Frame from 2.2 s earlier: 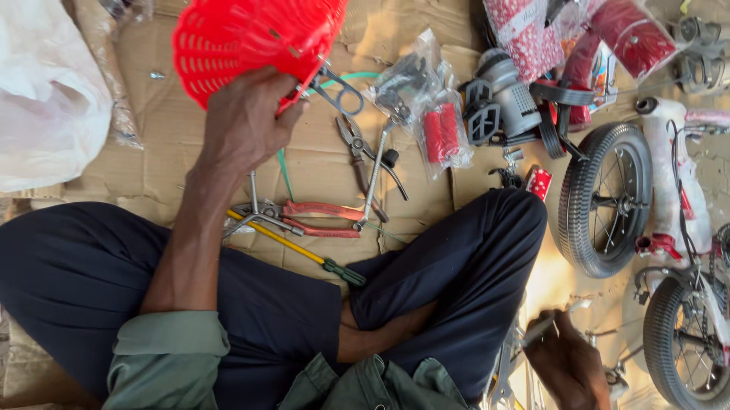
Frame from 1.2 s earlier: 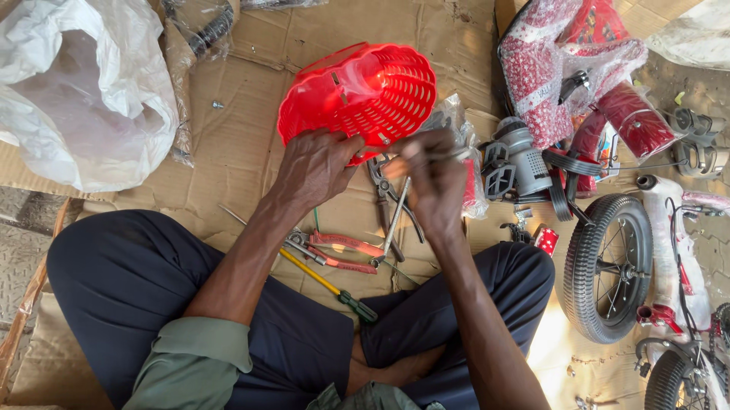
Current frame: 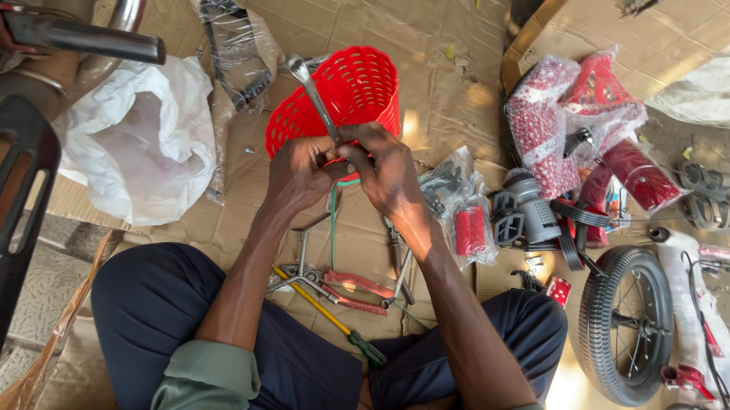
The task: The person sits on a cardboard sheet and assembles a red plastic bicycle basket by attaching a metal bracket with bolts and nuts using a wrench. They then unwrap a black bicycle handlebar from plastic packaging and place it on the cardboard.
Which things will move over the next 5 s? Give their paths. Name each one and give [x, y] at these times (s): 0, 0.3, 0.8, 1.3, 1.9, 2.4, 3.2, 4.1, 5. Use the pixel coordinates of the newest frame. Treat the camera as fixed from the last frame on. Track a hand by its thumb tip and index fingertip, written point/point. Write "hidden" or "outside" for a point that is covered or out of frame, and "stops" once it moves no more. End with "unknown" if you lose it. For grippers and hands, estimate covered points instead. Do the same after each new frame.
red plastic basket with black bracket: [336, 105] [334, 100] [329, 89] [326, 94] [326, 95] [323, 96] [336, 97] [330, 102] [325, 97]
silver ring wrench: [317, 102] [304, 93] [292, 85] [262, 95] [276, 103] [272, 105] [278, 125] [282, 121] [273, 110]
Y-shaped socket wrench: [300, 277] [300, 277] [300, 277] [298, 267] [396, 187] [373, 165] [357, 183] [371, 180] [393, 160]
left hand: [352, 166]/[342, 162] [346, 162]/[340, 154] [346, 153]/[331, 124] [340, 148]/[322, 126] [343, 151]/[329, 128] [340, 153]/[328, 128] [339, 154]/[335, 142] [335, 162]/[331, 144] [345, 160]/[329, 137]
right hand: [346, 146]/[343, 131] [331, 141]/[335, 130] [333, 128]/[332, 115] [305, 290]/[288, 270] [385, 187]/[386, 185] [386, 184]/[372, 161] [360, 183]/[351, 172] [354, 159]/[354, 184] [375, 149]/[374, 135]

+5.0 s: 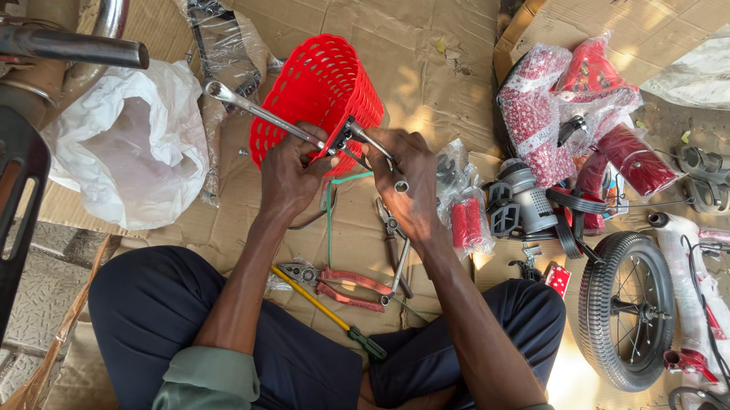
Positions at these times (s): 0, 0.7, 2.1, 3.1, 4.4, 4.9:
red plastic basket with black bracket: [317, 100] [306, 113] [310, 115] [323, 129] [561, 59] [607, 55]
silver ring wrench: [267, 115] [256, 119] [264, 119] [292, 135] [350, 147] [356, 164]
Y-shaped socket wrench: [386, 159] [375, 177] [377, 180] [386, 176] [374, 230] [374, 230]
left hand: [339, 162]/[323, 140] [320, 121]/[326, 128] [328, 129]/[329, 137] [331, 141]/[332, 147] [290, 114]/[296, 115] [327, 179]/[325, 165]
right hand: [367, 150]/[366, 136] [358, 167]/[353, 147] [358, 173]/[350, 158] [349, 166]/[354, 171] [588, 123]/[582, 127] [612, 79]/[615, 84]

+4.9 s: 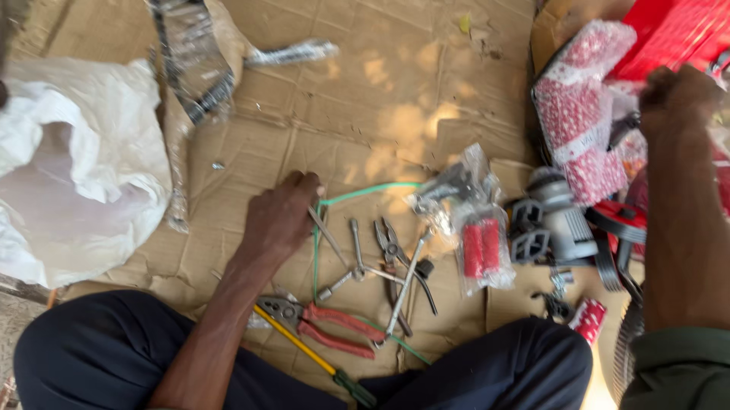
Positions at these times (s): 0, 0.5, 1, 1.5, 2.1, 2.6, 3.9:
red plastic basket with black bracket: [675, 36] [676, 59] stops
silver ring wrench: [326, 237] [368, 274] [351, 376] [351, 376] [351, 376] hidden hidden
small clear plastic bag: [456, 186] [456, 186] [457, 195] [385, 209] [247, 168] [273, 178] [281, 187]
black brake levers: [449, 188] [449, 188] [450, 198] [386, 202] [234, 164] [259, 173] [277, 183]
green packing strap: [321, 205] [321, 205] [321, 205] [321, 205] [378, 168] outside [384, 145]
left hand: [314, 204]/[311, 187] [324, 208]/[325, 200] [327, 195]/[325, 183] [354, 220]/[346, 170] [233, 143]/[233, 138] [264, 151]/[264, 151] [254, 156]/[265, 149]
right hand: [675, 65]/[680, 71] [368, 280]/[356, 236] [442, 235]/[459, 212] [430, 207]/[420, 198] [383, 222]/[379, 202] outside [384, 177]/[393, 158]

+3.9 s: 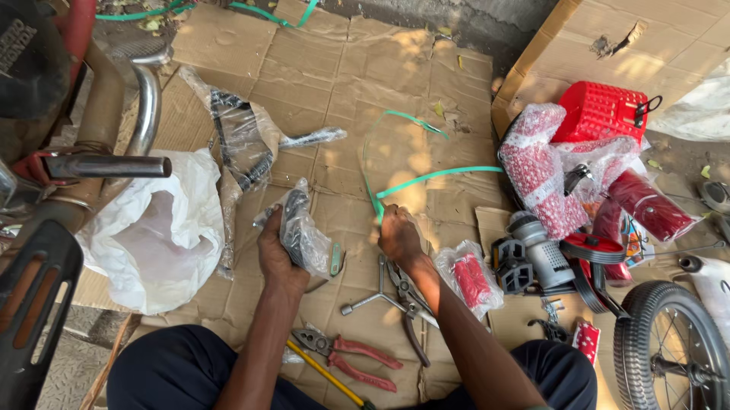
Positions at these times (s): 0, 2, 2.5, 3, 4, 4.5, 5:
small clear plastic bag: [299, 230] [300, 222] [323, 233] [336, 251] [340, 247] [340, 232] [362, 239]
black brake levers: [295, 228] [292, 224] [323, 234] [333, 255] [340, 251] [341, 229] [358, 241]
green packing strap: [379, 199] [276, 21] [330, 118] stops
left hand: [278, 208]/[286, 203] [270, 208]/[287, 202] [313, 208]/[315, 235] [334, 235]/[323, 241] [348, 231]/[343, 235] [306, 215]/[315, 213] [334, 225]/[330, 228]
right hand: [382, 226]/[388, 210] [299, 9]/[304, 13] [349, 241]/[346, 236] [368, 244]/[370, 237] [352, 236]/[352, 233] [374, 216]/[357, 220] [370, 236]/[366, 233]

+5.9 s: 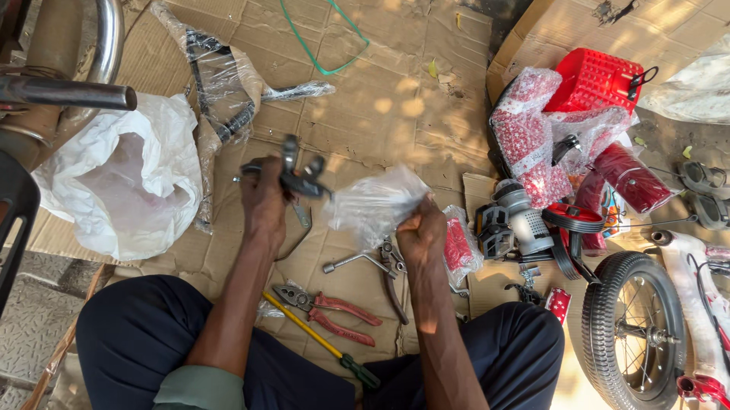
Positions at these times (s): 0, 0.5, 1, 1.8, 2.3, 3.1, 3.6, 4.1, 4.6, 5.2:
small clear plastic bag: [376, 205] [385, 253] [226, 192] [240, 274] [185, 206] [194, 187] [139, 199] [178, 196] [173, 181] hidden
black brake levers: [291, 174] [350, 201] [331, 199] stops
large white plastic bag: [123, 178] [123, 178] [123, 178] [123, 178] [123, 178] [143, 168] [87, 167] [128, 166] [114, 156] [108, 151]
bent metal strip bracket: [301, 232] [301, 232] [301, 232] [291, 213] [269, 228] [242, 182] [399, 187] [525, 283] [513, 292] [513, 292]
left hand: [279, 158]/[286, 171] [340, 178]/[306, 164] [190, 160]/[199, 139] [238, 214]/[247, 199] [124, 188]/[118, 165] [147, 198]/[92, 176] [141, 198]/[105, 181] [111, 193]/[88, 180] [149, 173]/[134, 161] [106, 201]/[72, 238]
right hand: [427, 189]/[422, 192] [404, 212]/[402, 215] [306, 202]/[289, 189] [300, 227]/[310, 215] [290, 228]/[283, 219] [247, 185]/[244, 170] [397, 195]/[400, 181] [527, 255]/[542, 244] [166, 174]/[172, 150] [129, 191]/[110, 169]

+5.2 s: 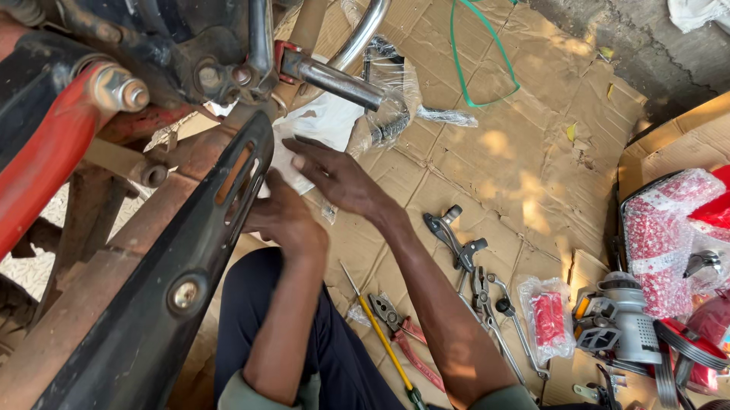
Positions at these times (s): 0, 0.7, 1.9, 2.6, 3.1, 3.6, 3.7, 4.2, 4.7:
black handlebar in plastic wrapping: [390, 93] [390, 93] [535, 178] [581, 186] [587, 150] [537, 109] [522, 107] [524, 137] [506, 139]
large white plastic bag: [310, 134] [303, 101] [353, 144] stops
left hand: [265, 167]/[222, 187] [279, 153]/[253, 136] [529, 170]/[498, 152] [649, 126]/[572, 92] [684, 114]/[631, 129] [549, 24]/[535, 37] outside/[511, 9] outside/[475, 26] outside/[479, 27]
right hand: [294, 168]/[284, 142] [266, 138]/[262, 130] [489, 295]/[509, 281] [562, 262]/[596, 235] [540, 227]/[586, 176] [493, 188]/[534, 149] [481, 186]/[510, 155] [513, 193]/[515, 201] [572, 291]/[563, 289]

